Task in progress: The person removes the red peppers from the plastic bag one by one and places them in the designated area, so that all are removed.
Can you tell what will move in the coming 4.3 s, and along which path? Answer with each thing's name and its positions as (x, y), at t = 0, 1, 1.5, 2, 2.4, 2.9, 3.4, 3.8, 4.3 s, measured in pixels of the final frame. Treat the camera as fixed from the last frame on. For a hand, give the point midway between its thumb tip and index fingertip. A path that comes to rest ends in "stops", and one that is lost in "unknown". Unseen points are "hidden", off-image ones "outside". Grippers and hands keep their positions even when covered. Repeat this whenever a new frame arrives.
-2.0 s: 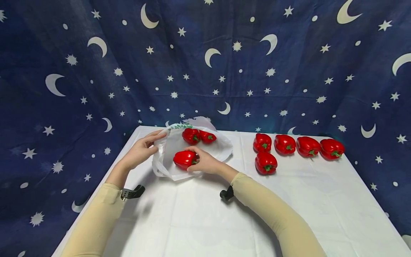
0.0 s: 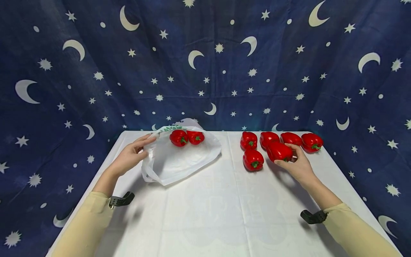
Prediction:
red bell pepper: (279, 152) (279, 161) stops
left hand: (152, 146) (152, 148) (152, 148) (152, 148) (152, 148) (152, 147) (154, 147) (158, 143) (162, 135)
right hand: (284, 152) (285, 160) (284, 160) (283, 161) (283, 161) (288, 161) (289, 148) (252, 153) (217, 157)

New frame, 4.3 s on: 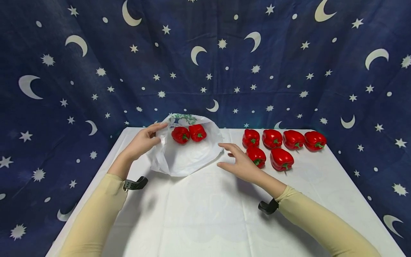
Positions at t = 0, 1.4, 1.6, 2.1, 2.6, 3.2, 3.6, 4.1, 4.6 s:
red bell pepper: (198, 133) (196, 132) (196, 131) (195, 132) (198, 138) (195, 146) (196, 146) (200, 146) (220, 143)
right hand: (219, 154) (198, 132) (198, 132) (198, 132) (200, 139) (197, 145) (197, 146) (202, 146) (224, 143)

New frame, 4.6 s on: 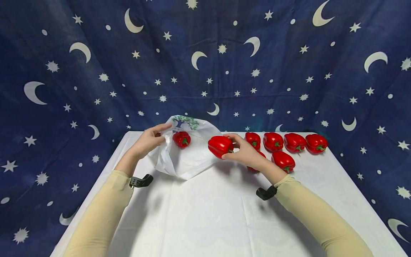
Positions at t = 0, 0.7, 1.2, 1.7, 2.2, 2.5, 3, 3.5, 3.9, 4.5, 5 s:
red bell pepper: (220, 146) (258, 144) (290, 142) (307, 149) (307, 158) (306, 160) stops
right hand: (224, 146) (265, 143) (296, 141) (314, 149) (315, 158) (313, 160) (314, 161) (313, 161) (314, 161) (326, 160) (323, 148)

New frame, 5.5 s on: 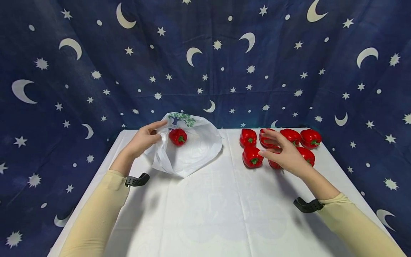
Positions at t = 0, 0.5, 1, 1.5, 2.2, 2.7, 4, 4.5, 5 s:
red bell pepper: (178, 136) (178, 136) (178, 136) (178, 136) (177, 136) (177, 136) (183, 150) stops
left hand: (164, 130) (165, 129) (161, 126) (159, 123) (159, 123) (159, 124) (156, 128) stops
right hand: (264, 141) (229, 147) (207, 151) (191, 146) (182, 137) (180, 134) (185, 150) stops

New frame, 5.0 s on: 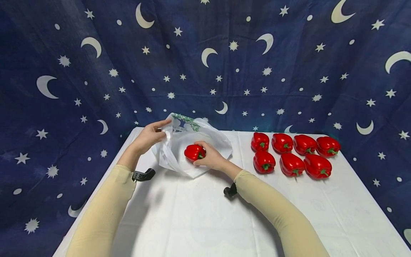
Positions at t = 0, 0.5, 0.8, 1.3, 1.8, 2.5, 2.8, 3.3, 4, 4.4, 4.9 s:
red bell pepper: (195, 152) (197, 150) (202, 148) (218, 145) (245, 143) (288, 143) (308, 142) (335, 146) (347, 161) (346, 165) (344, 165)
right hand: (195, 153) (197, 152) (203, 149) (220, 146) (248, 142) (296, 142) (314, 141) (343, 144) (354, 161) (355, 165) (354, 165)

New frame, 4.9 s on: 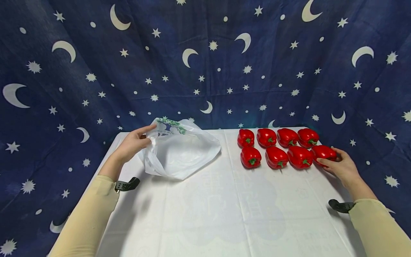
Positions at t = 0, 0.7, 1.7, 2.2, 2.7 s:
left hand: (154, 133) (153, 134) (153, 134) (153, 136) (151, 142)

